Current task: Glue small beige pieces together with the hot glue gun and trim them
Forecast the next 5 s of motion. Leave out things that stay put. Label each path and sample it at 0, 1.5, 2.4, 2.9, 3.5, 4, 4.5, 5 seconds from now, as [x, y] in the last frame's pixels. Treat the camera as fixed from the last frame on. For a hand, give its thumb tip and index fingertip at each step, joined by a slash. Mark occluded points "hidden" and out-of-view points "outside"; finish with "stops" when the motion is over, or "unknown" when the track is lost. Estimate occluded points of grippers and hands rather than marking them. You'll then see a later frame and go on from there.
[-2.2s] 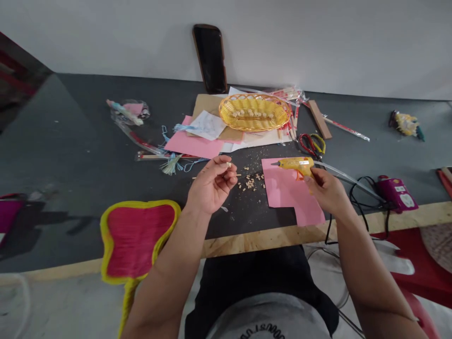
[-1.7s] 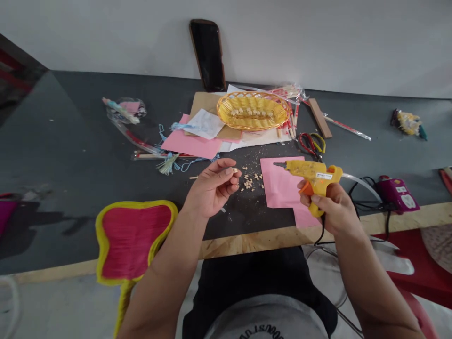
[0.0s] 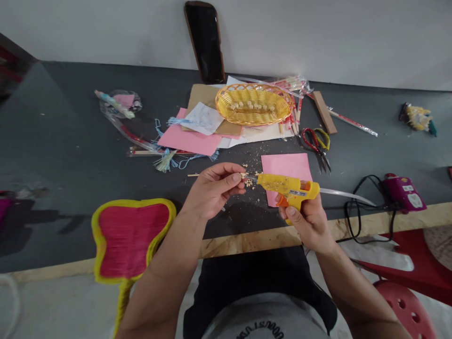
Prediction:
yellow hot glue gun: [290, 188] [289, 188] [289, 190] [287, 190] [300, 167] [294, 164] stops
cluster of glued beige pieces: [243, 175] [243, 177] [244, 176] [245, 176] [237, 170] [233, 166] [226, 164] [250, 181]
left hand: [244, 176]/[241, 172] [245, 177]/[242, 173] [245, 177]/[244, 172] [247, 177]/[244, 171] [239, 170]/[237, 164] [234, 166]/[231, 161] [227, 162]/[225, 160] [251, 181]/[247, 177]
right hand: [289, 208]/[290, 195] [287, 207]/[286, 198] [287, 207]/[284, 199] [285, 208]/[285, 199] [304, 174]/[304, 167] [276, 184]/[268, 183] [238, 183]/[239, 186] [265, 183]/[262, 187]

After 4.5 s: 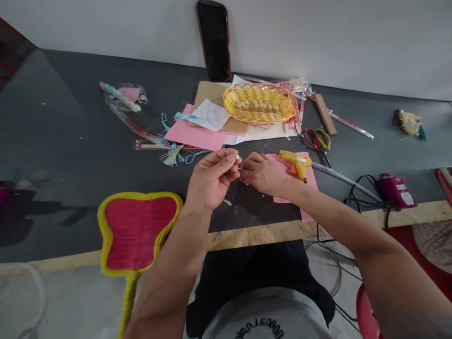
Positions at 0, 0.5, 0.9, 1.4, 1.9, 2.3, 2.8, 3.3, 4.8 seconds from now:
cluster of glued beige pieces: [237, 157] [261, 174] [262, 179] [264, 181] [265, 182] [265, 183] [266, 184] [267, 185] [267, 201]
left hand: [239, 156]/[236, 154] [263, 174]/[257, 171] [266, 180]/[260, 175] [267, 181]/[261, 178] [266, 181]/[262, 178] [268, 183]/[264, 178] [270, 186]/[263, 181] [270, 187]/[264, 182] [270, 207]/[262, 189]
right hand: [243, 179]/[244, 182] [275, 176]/[272, 180] [271, 179]/[268, 180] [269, 181]/[267, 182] [269, 184]/[269, 180] [270, 185]/[269, 186] [270, 185]/[268, 189] [270, 187]/[268, 188] [270, 205]/[264, 201]

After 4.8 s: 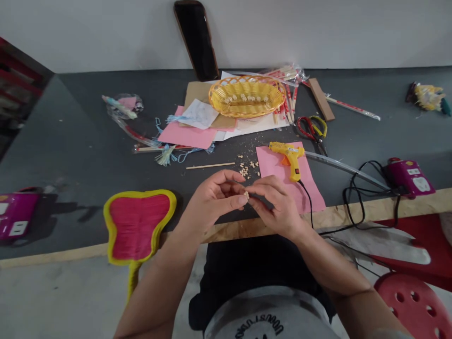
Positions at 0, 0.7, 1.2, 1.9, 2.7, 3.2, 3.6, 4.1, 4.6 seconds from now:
yellow hot glue gun: [290, 153] [290, 151] [318, 149] [285, 198] [283, 199] [283, 199] [284, 200] [299, 166] [288, 162]
cluster of glued beige pieces: [246, 194] [237, 201] [233, 200] [231, 199] [231, 199] [232, 198] [232, 196] [228, 196] [221, 204]
left hand: [248, 199]/[243, 182] [239, 204]/[234, 200] [236, 202]/[233, 197] [234, 203]/[230, 195] [236, 203]/[231, 199] [235, 201]/[231, 197] [235, 199]/[230, 194] [228, 200]/[225, 193] [221, 208]/[219, 201]
right hand: [251, 198]/[243, 193] [290, 169]/[297, 170] [312, 176]/[313, 164] [291, 220]/[279, 216] [288, 221]/[279, 222] [287, 220]/[279, 220] [287, 220]/[278, 221] [305, 182]/[303, 179] [308, 174]/[312, 156]

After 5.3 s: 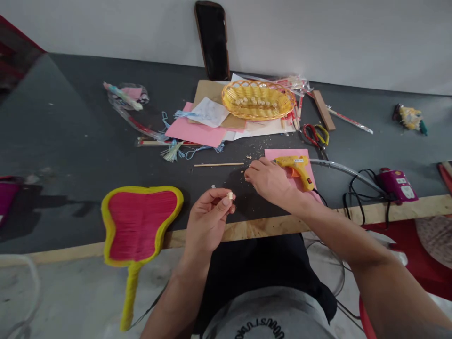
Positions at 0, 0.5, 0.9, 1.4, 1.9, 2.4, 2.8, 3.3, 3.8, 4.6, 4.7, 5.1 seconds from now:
yellow hot glue gun: [296, 165] [296, 165] [296, 165] [296, 165] [296, 165] [296, 165] [296, 165] [296, 165] [297, 164] [324, 170] [320, 182] [305, 200]
cluster of glued beige pieces: [230, 196] [248, 201] [255, 203] [260, 207] [267, 203] [261, 200] [259, 203] [255, 204] [250, 199] [249, 195] [249, 194] [255, 197]
left hand: [233, 199]/[228, 194] [251, 205]/[245, 199] [258, 208]/[251, 202] [266, 212]/[256, 206] [261, 207]/[254, 204] [262, 203]/[256, 198] [261, 208]/[255, 200] [257, 206]/[253, 200] [253, 204]/[246, 196] [253, 199]/[247, 192] [253, 198]/[247, 191] [258, 200]/[251, 193]
right hand: [248, 176]/[248, 179] [256, 202]/[251, 204] [262, 206]/[258, 203] [269, 207]/[264, 211] [272, 206]/[269, 208] [268, 202]/[264, 205] [267, 205]/[263, 208] [271, 206]/[277, 203] [305, 178]/[308, 172] [325, 185]/[315, 181] [321, 199]/[309, 192] [307, 219]/[296, 209]

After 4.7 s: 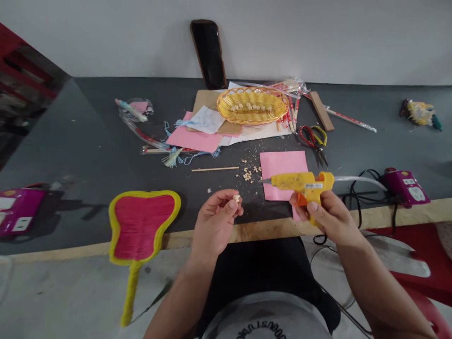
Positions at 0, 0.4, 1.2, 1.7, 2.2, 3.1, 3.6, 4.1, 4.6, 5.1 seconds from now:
yellow hot glue gun: [305, 186] [290, 204] [290, 205] [290, 205] [288, 206] [291, 162] stops
cluster of glued beige pieces: [237, 198] [241, 201] [243, 202] [243, 201] [241, 200] [228, 202] [229, 205] [232, 205] stops
left hand: [239, 202]/[235, 195] [243, 204]/[239, 197] [246, 205]/[241, 198] [245, 204]/[241, 198] [242, 204]/[238, 197] [229, 206]/[227, 199] [229, 208]/[228, 202] [231, 208]/[230, 202] stops
right hand: [308, 202]/[298, 196] [296, 223]/[286, 213] [295, 225]/[284, 226] [296, 225]/[284, 227] [296, 223]/[284, 223] [285, 170]/[281, 167] [257, 168]/[257, 172] [256, 171]/[253, 173] [260, 173]/[253, 174] [254, 182]/[253, 186]

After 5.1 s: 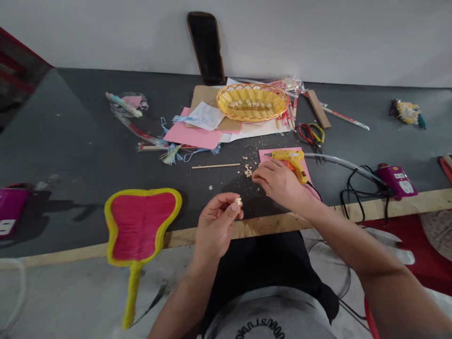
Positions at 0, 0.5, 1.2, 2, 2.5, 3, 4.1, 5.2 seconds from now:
cluster of glued beige pieces: [239, 202] [254, 207] [263, 212] [266, 221] [264, 219] [266, 222] [268, 219] [268, 226]
small beige piece: [253, 178] [258, 207] hidden hidden hidden hidden hidden hidden
left hand: [240, 203]/[236, 198] [258, 212]/[252, 204] [261, 218]/[260, 209] [264, 220]/[255, 202] [264, 220]/[252, 198] [268, 223]/[254, 196] stops
right hand: [257, 178]/[255, 182] [262, 207]/[258, 211] [264, 214]/[267, 210] [266, 222]/[260, 217] [269, 222]/[260, 216] [271, 225]/[261, 214] [273, 222]/[265, 212] [269, 229]/[263, 226]

